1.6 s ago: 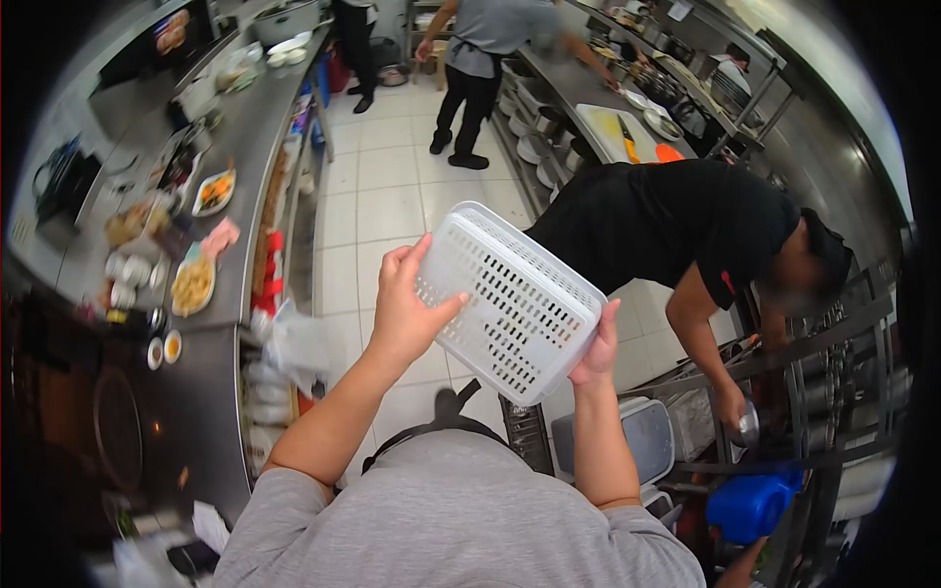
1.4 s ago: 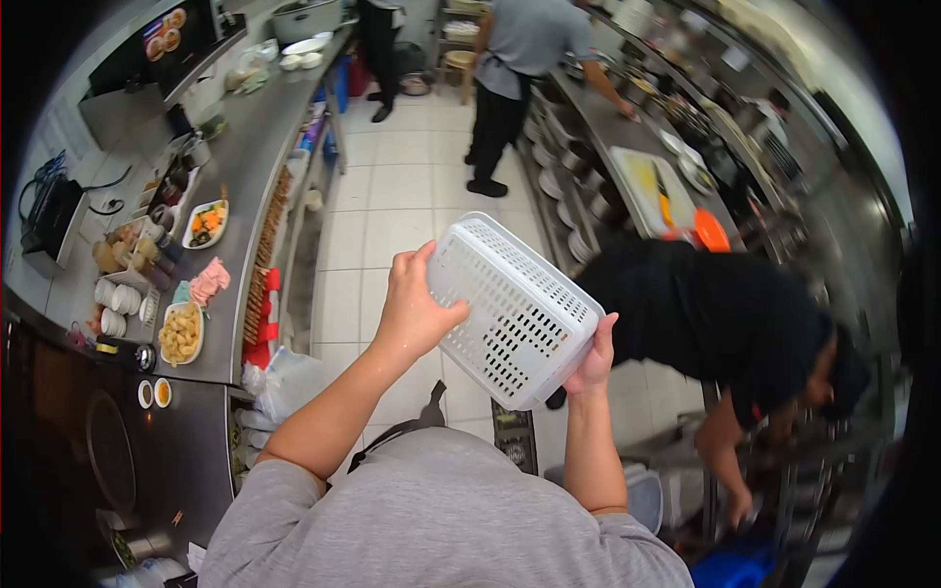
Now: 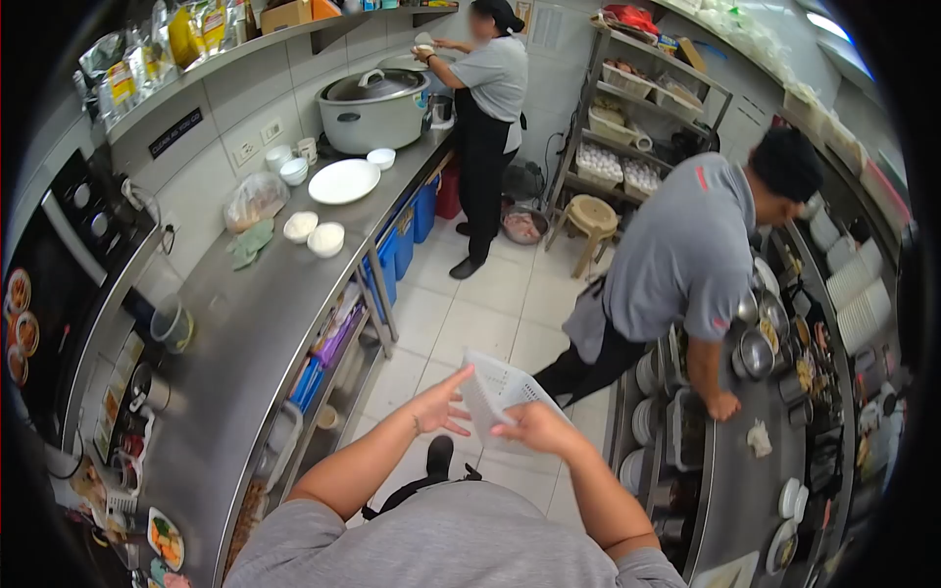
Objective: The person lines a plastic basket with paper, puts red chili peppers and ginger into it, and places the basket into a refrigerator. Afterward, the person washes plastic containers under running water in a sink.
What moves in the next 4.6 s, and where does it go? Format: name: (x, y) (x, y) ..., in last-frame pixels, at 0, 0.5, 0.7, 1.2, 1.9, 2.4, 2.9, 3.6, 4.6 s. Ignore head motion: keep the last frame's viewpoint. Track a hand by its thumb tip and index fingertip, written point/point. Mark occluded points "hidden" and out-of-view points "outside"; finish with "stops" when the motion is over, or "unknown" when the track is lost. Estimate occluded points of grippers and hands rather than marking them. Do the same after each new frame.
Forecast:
white perforated plastic basket: (507, 400) (537, 292) (521, 261) (579, 202) (697, 249) (699, 212) stops
January calendar paper sheet: hidden hidden hidden hidden hidden hidden (674, 81) (674, 115) (703, 132)
left hand: (474, 372)/(467, 379) (528, 259)/(519, 261) (522, 225)/(508, 229) (579, 163)/(565, 165) (617, 145)/(615, 149) (639, 30)/(640, 25) (669, 75)/(667, 73) (669, 114)/(671, 116) (665, 118)/(668, 120)
right hand: (494, 427)/(503, 430) (594, 276)/(598, 265) (570, 240)/(576, 230) (616, 191)/(622, 202) (695, 230)/(701, 240) (713, 171)/(719, 172) (676, 87)/(690, 82) (670, 121)/(676, 120) (705, 133)/(704, 135)

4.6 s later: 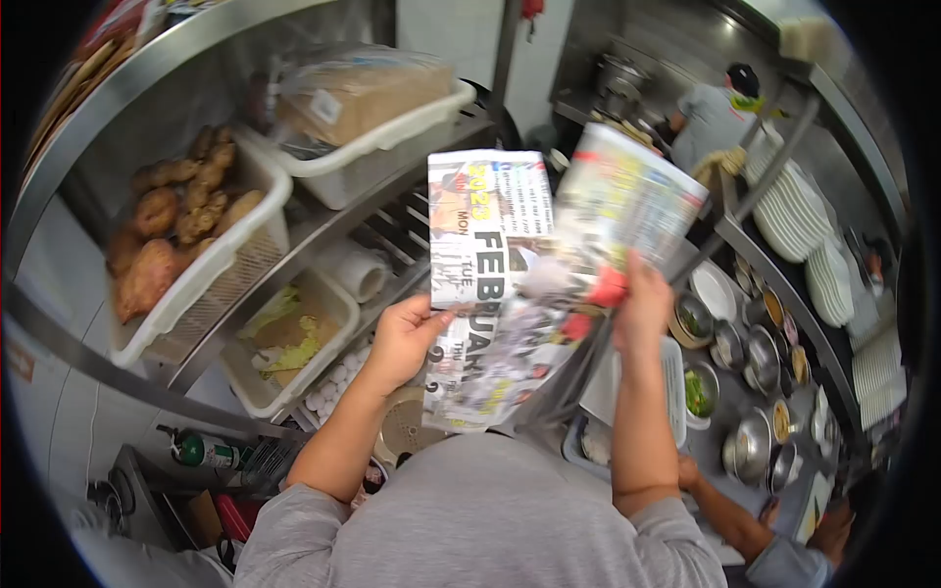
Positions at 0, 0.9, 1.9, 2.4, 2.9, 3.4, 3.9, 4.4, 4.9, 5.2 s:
January calendar paper sheet: (610, 243) (611, 284) (691, 369) (676, 358) (695, 397) (721, 420) (705, 393) (711, 438) (711, 439) (703, 441)
February calendar paper sheet: (478, 272) (197, 224) (494, 276) stops
left hand: (454, 315)/(464, 304) (177, 222)/(156, 189) (681, 328)/(677, 314) (669, 328)/(661, 310) (689, 369)/(688, 355) (727, 393)/(721, 390) (699, 358)/(693, 356) (744, 413)/(745, 387) (734, 412)/(735, 409) (726, 412)/(723, 409)
right hand: (634, 254)/(622, 253) (696, 303)/(692, 297) (723, 393)/(724, 356) (693, 406)/(693, 394) (747, 393)/(758, 373) (740, 402)/(740, 401) (732, 399)/(734, 394) (725, 407)/(724, 404) (737, 445)/(739, 397) (732, 432)/(726, 417)

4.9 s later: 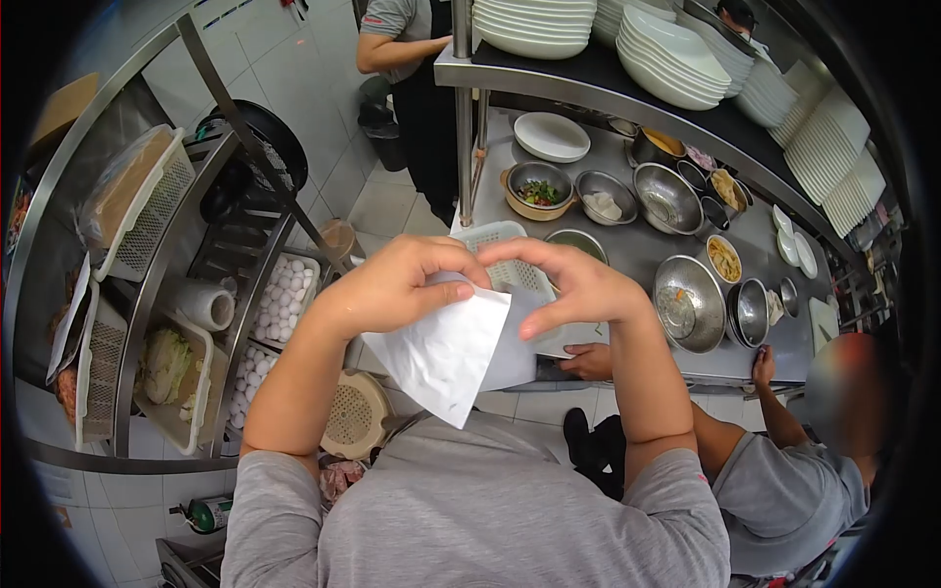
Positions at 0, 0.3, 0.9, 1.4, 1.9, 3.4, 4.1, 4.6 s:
January calendar paper sheet: (445, 345) (429, 351) (427, 363) (441, 356) (425, 349) (436, 326) (544, 261) (503, 229)
torn half of calendar sheet printed ARY: hidden hidden hidden hidden hidden hidden (313, 300) (325, 325)
left hand: (472, 294)/(482, 287) (450, 300)/(455, 295) (466, 296)/(460, 304) (388, 344)/(386, 324) (361, 341)/(361, 325) (433, 257)/(433, 270) (298, 220)/(295, 227) (277, 284)/(280, 263)
right hand: (522, 339)/(486, 268) (492, 324)/(481, 303) (468, 315)/(481, 301) (542, 294)/(547, 284) (530, 302)/(539, 287) (439, 278)/(457, 268) (555, 205)/(554, 211) (534, 252)/(538, 241)

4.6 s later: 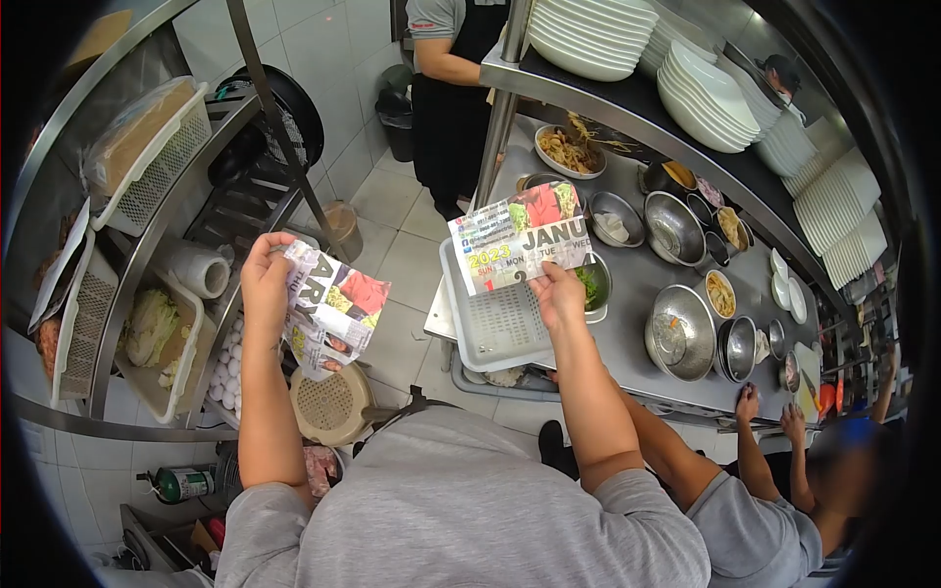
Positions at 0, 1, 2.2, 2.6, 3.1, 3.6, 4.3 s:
white perforated plastic basket: (500, 309) (500, 309) (506, 293) (498, 305) (497, 313) (497, 313) (545, 367)
January calendar paper sheet: (519, 237) (495, 280) (506, 280) (506, 280) (481, 288) (480, 274) (544, 342)
torn half of calendar sheet printed ARY: (334, 309) (338, 329) (597, 251) (604, 274) (526, 314) (511, 323) (569, 396)
left hand: (289, 260)/(295, 238) (300, 283)/(305, 264) (470, 239)/(464, 208) (448, 262)/(449, 215) (456, 328)/(498, 304) (478, 347)/(509, 310) (536, 412)/(575, 404)
right hand: (546, 264)/(551, 253) (486, 307)/(470, 292) (639, 274)/(640, 255) (582, 344)/(576, 312) (505, 365)/(506, 347) (509, 347)/(513, 341) (575, 442)/(581, 445)

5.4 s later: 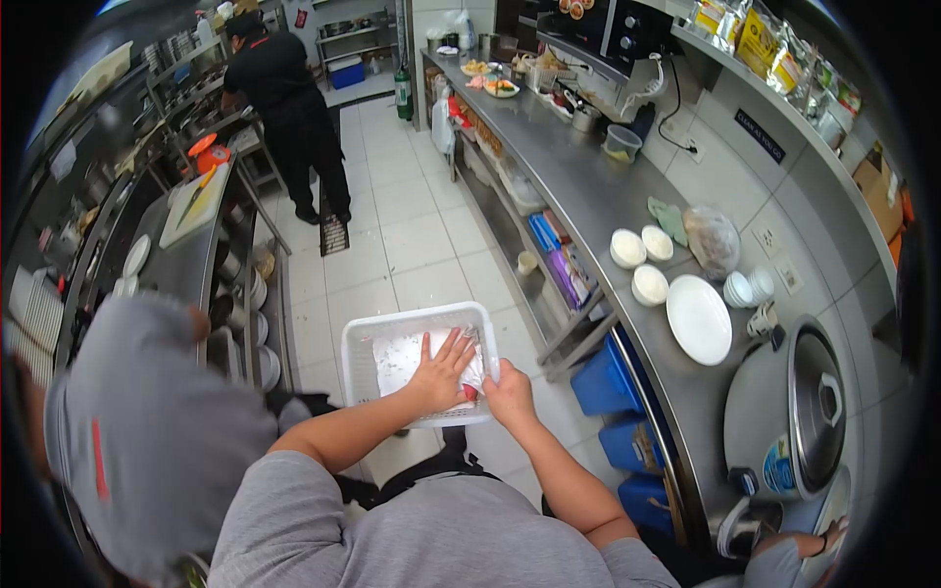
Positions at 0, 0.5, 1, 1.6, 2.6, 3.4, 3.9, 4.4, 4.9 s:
white perforated plastic basket: (421, 365) (478, 197) (403, 116) (408, 77) (376, 46) (368, 35) (333, 36) (328, 20) (330, 22)
January calendar paper sheet: (400, 363) (456, 175) (389, 111) (395, 74) (368, 43) (361, 32) (333, 25) (331, 12) (336, 11)
torn half of calendar sheet printed ARY: (453, 360) (498, 202) (417, 118) (418, 81) (383, 49) (372, 37) (336, 36) (329, 18) (335, 21)
left hand: (473, 395)/(471, 346) (481, 224)/(486, 217) (406, 29)/(425, 40) (361, 11)/(382, 5) (338, 4)/(352, 2) (355, 25)/(353, 27) (328, 36)/(329, 39) (323, 21)/(324, 23) (330, 15)/(329, 18)
right hand: (487, 376)/(493, 371) (528, 218)/(532, 217) (440, 115)/(442, 117) (433, 80)/(434, 80) (392, 48)/(392, 49) (378, 35)/(379, 36) (351, 28)/(351, 30) (363, 25)/(363, 26) (361, 23)/(362, 24)

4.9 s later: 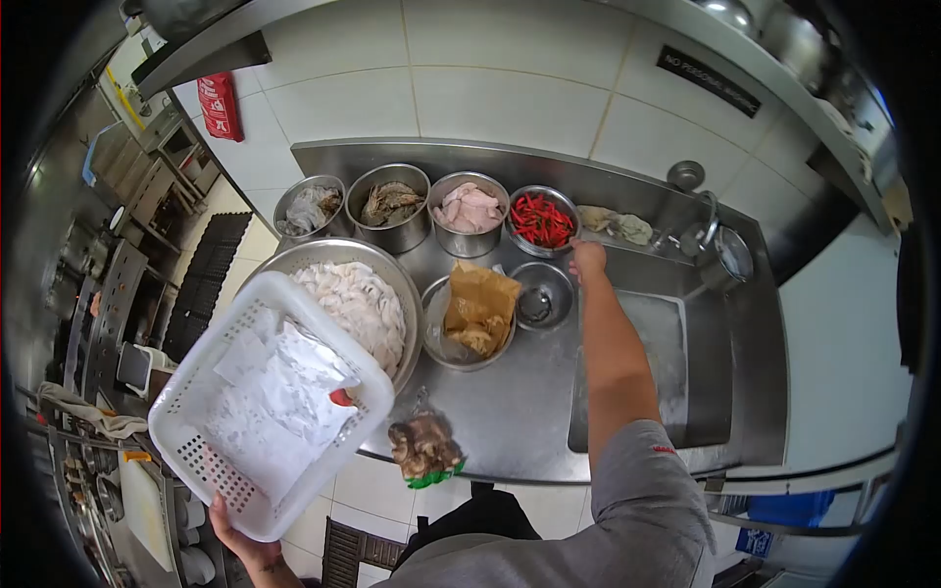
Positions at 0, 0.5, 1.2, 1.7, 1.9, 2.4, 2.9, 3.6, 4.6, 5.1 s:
white perforated plastic basket: (271, 404) (343, 361) (417, 399) (513, 449) (520, 444) (532, 427) (512, 441) (418, 395) (727, 293) (760, 295)
January calendar paper sheet: (253, 415) (320, 361) (379, 411) (483, 440) (495, 437) hidden hidden hidden hidden hidden
torn half of calendar sheet printed ARY: (309, 382) (379, 343) (448, 383) (523, 447) (531, 451) (538, 439) (544, 427) (447, 369) (752, 278) (781, 278)
small steel bowl: (543, 220) (545, 229) (587, 217) (627, 365) (592, 400) (544, 402) (606, 262) (546, 226) stops
red chili peppers: (541, 220) (546, 228) (588, 219) (619, 383) (583, 418) (493, 435) (471, 442) (382, 427) (687, 314) (732, 314)
clear and green bag of ginger: (425, 448) (425, 448) (425, 448) (425, 448) (425, 448) (425, 448) (425, 448) hidden (627, 560) outside
left hand: (211, 496)/(220, 465) (278, 438)/(281, 417) (342, 457)/(339, 421) (473, 465)/(454, 424) (481, 448)/(467, 418) (455, 434)/(478, 422) (429, 454)/(446, 435) (324, 454)/(358, 429) (650, 304)/(652, 301) (709, 321)/(705, 318)
right hand: (572, 243)/(573, 245) (579, 225)/(579, 232) (624, 245)/(624, 245) (656, 400)/(657, 400) (620, 435)/(622, 423) (577, 455)/(578, 431) (623, 305)/(630, 307) (432, 456)/(432, 430) (634, 572)/(643, 550) outside

